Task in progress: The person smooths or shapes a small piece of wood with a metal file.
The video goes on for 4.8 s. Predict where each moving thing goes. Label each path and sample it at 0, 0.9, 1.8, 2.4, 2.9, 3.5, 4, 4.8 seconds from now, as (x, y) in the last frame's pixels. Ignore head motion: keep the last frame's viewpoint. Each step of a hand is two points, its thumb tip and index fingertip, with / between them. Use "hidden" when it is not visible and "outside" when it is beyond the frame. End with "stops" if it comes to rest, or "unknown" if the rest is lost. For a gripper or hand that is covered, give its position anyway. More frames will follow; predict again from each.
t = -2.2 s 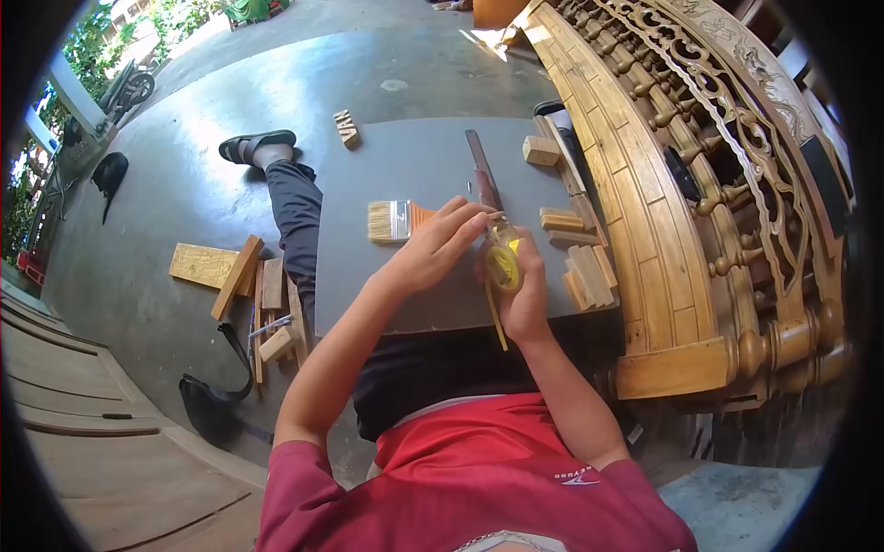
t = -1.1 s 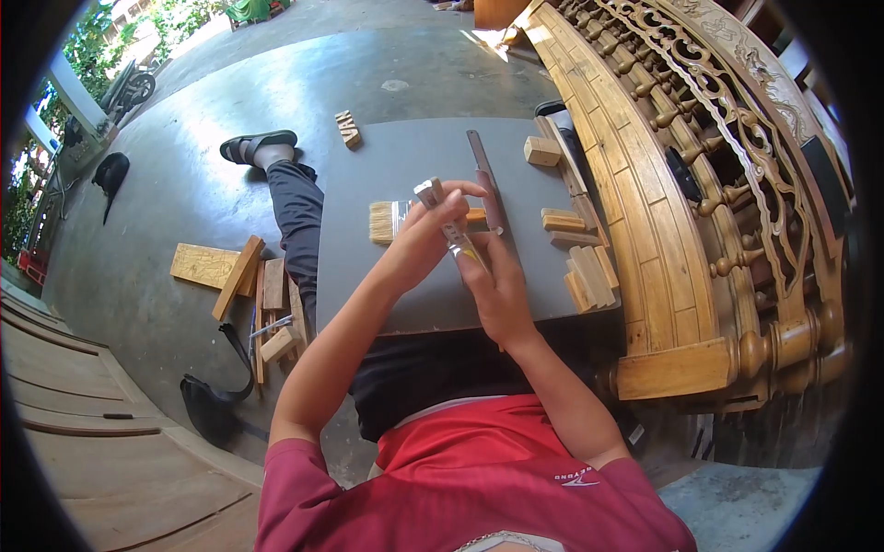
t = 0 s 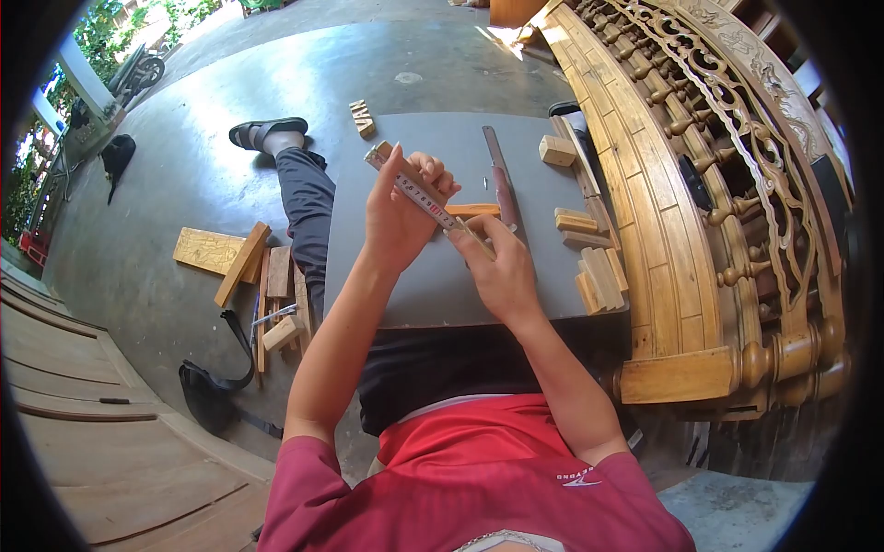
yellow tape measure: (472, 241) (473, 242) (472, 243) (472, 243) (473, 243) (470, 249) (473, 253) (459, 256)
small pale wooden stick: (406, 172) (412, 173) (416, 175) (417, 175) (416, 176) (417, 174) (419, 174) (425, 178)
left hand: (391, 145)/(424, 171) (353, 147)/(416, 169) (339, 150)/(424, 137) (340, 150)/(424, 139) (367, 143)/(413, 166) (386, 143)/(418, 175) (389, 142)/(421, 171) (402, 146)/(432, 171)
right hand: (458, 231)/(467, 237) (459, 227)/(466, 243) (460, 226)/(467, 241) (462, 227)/(468, 242) (460, 229)/(467, 229) (468, 236)/(468, 225) (451, 252)/(464, 231) (446, 278)/(467, 222)

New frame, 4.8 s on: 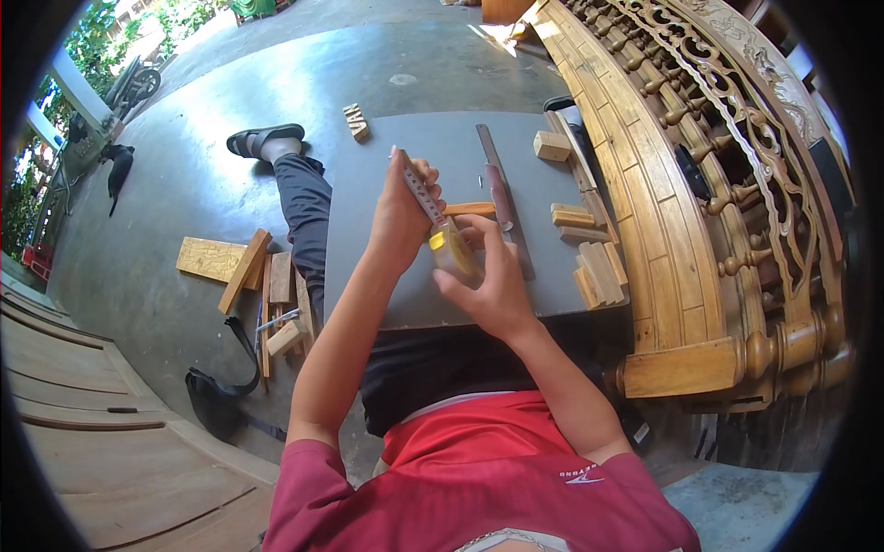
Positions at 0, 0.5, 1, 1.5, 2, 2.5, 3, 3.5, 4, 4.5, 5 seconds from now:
yellow tape measure: (454, 255) (490, 238) (525, 194) (531, 187) stops
small pale wooden stick: (416, 179) hidden hidden hidden hidden (365, 221) (325, 251) (325, 251) (325, 251) (325, 251) (331, 237)
long flat metal file: (503, 197) (503, 197) (503, 197) (492, 200) (494, 183) (464, 180) (364, 242) (362, 243) (366, 236) (374, 234) (377, 240)
left hand: (393, 148)/(424, 172) (472, 188)/(451, 215) (471, 194)/(455, 209) (479, 221)/(462, 203) (475, 213)/(461, 197) (369, 230)/(358, 215) (453, 351)/(460, 329) (622, 522)/(660, 484) outside outside (365, 253)/(353, 228)
right hand: (441, 277)/(460, 221) (493, 253)/(508, 215) (510, 206)/(538, 159) (518, 253)/(539, 244) (534, 228)/(542, 228) (525, 237)/(512, 224) (459, 282)/(453, 264) (463, 279)/(455, 265) (462, 279)/(454, 263) (456, 284)/(454, 263) (455, 287)/(453, 262)

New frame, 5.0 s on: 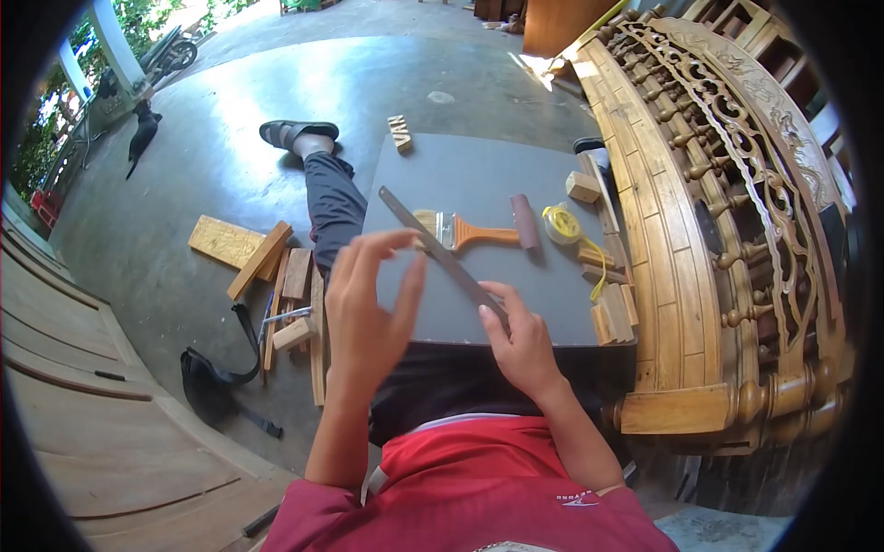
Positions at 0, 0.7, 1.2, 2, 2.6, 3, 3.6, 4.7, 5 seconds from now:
long flat metal file: (442, 255) (425, 256) (414, 259) (406, 253) (399, 250) (405, 255) stops
left hand: (415, 264)/(406, 239) (373, 233)/(359, 217) (372, 231)/(359, 218) (371, 230)/(359, 220) (370, 230)/(359, 219) (371, 231)/(359, 220) (368, 230)/(359, 221) (363, 237)/(357, 229) (365, 240)/(354, 222)
right hand: (486, 309)/(486, 285) (476, 317)/(467, 290) (473, 328)/(454, 291) (473, 325)/(446, 284) (465, 321)/(439, 281) (477, 330)/(452, 292) (478, 326)/(456, 289) (475, 317)/(458, 286) (476, 318)/(461, 286)

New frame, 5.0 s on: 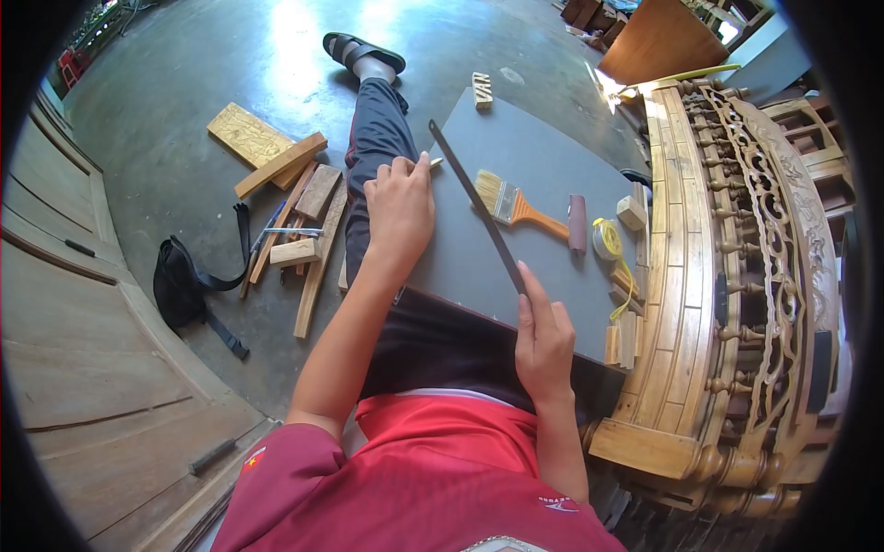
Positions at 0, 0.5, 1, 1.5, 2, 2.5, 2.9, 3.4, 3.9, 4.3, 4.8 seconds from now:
long flat metal file: (481, 207) (476, 217) (477, 217) (474, 216) (464, 202) (482, 204) (471, 202) (471, 192) (454, 177) (429, 157) (445, 172)
left hand: (424, 181)/(417, 158) (423, 179)/(416, 162) (424, 175)/(417, 168) (424, 172)/(417, 173) stops
right hand: (525, 301)/(523, 264) (522, 303)/(519, 267) (521, 303)/(518, 267) (517, 302)/(514, 266) (514, 288)/(503, 239) (542, 284)/(528, 243) (537, 277)/(524, 237) (537, 263)/(519, 222) (522, 237)/(500, 201) (482, 211)/(464, 176) (506, 231)/(486, 196)

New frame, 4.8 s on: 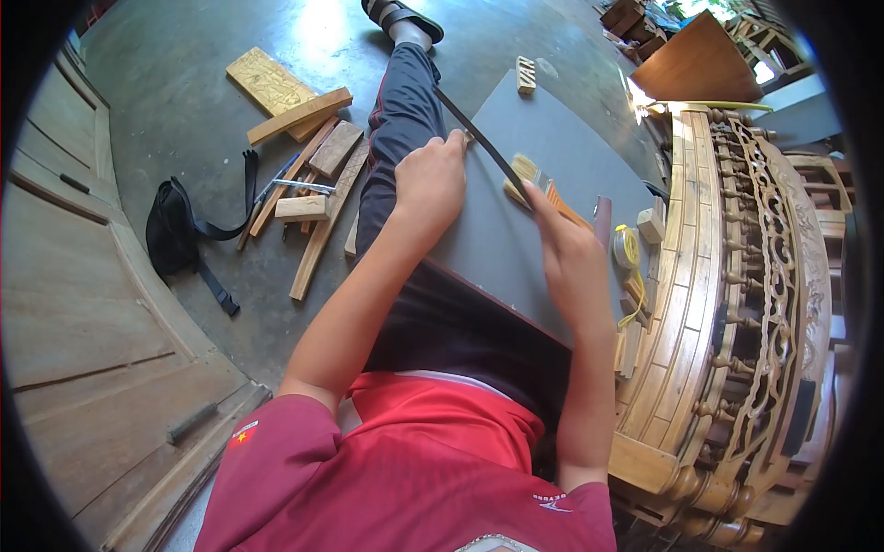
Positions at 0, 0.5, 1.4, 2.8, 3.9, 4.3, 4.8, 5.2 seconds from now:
long flat metal file: (490, 149) (483, 145) (466, 122) (460, 111) (456, 110) (477, 137) (481, 140) (462, 121)
right hand: (543, 221)/(529, 181) (545, 225)/(527, 183) (508, 183)/(492, 142) (505, 175)/(490, 134) (499, 170)/(485, 132) (533, 204)/(513, 166) (540, 203)/(521, 165) (513, 177)/(495, 143)

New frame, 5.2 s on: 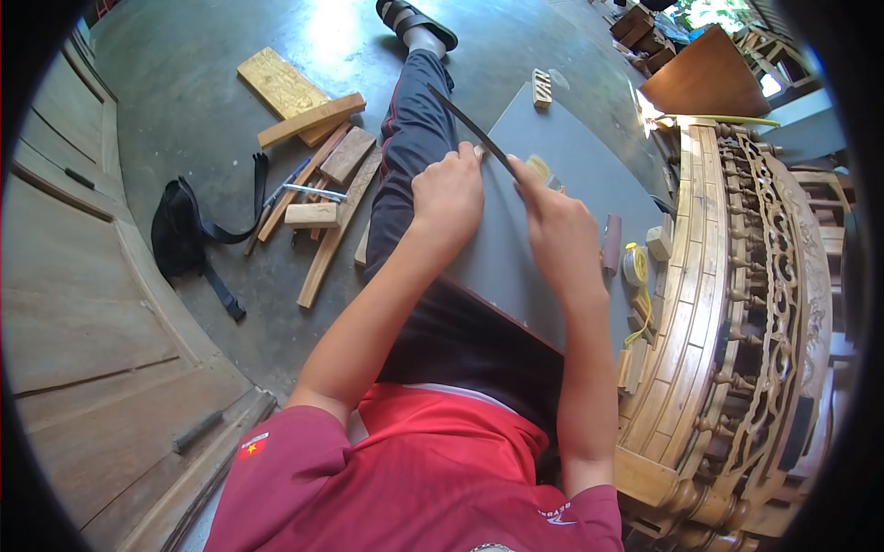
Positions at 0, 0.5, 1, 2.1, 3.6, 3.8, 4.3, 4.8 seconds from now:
long flat metal file: (482, 137) (479, 134) (487, 146) (510, 152) (518, 154) (524, 156) stops
right hand: (531, 196)/(514, 160) (522, 189)/(507, 157) (535, 198)/(518, 166) (552, 200)/(538, 168) (554, 193)/(538, 165) (562, 197)/(545, 165) (568, 193)/(552, 168) (561, 190)/(545, 162)

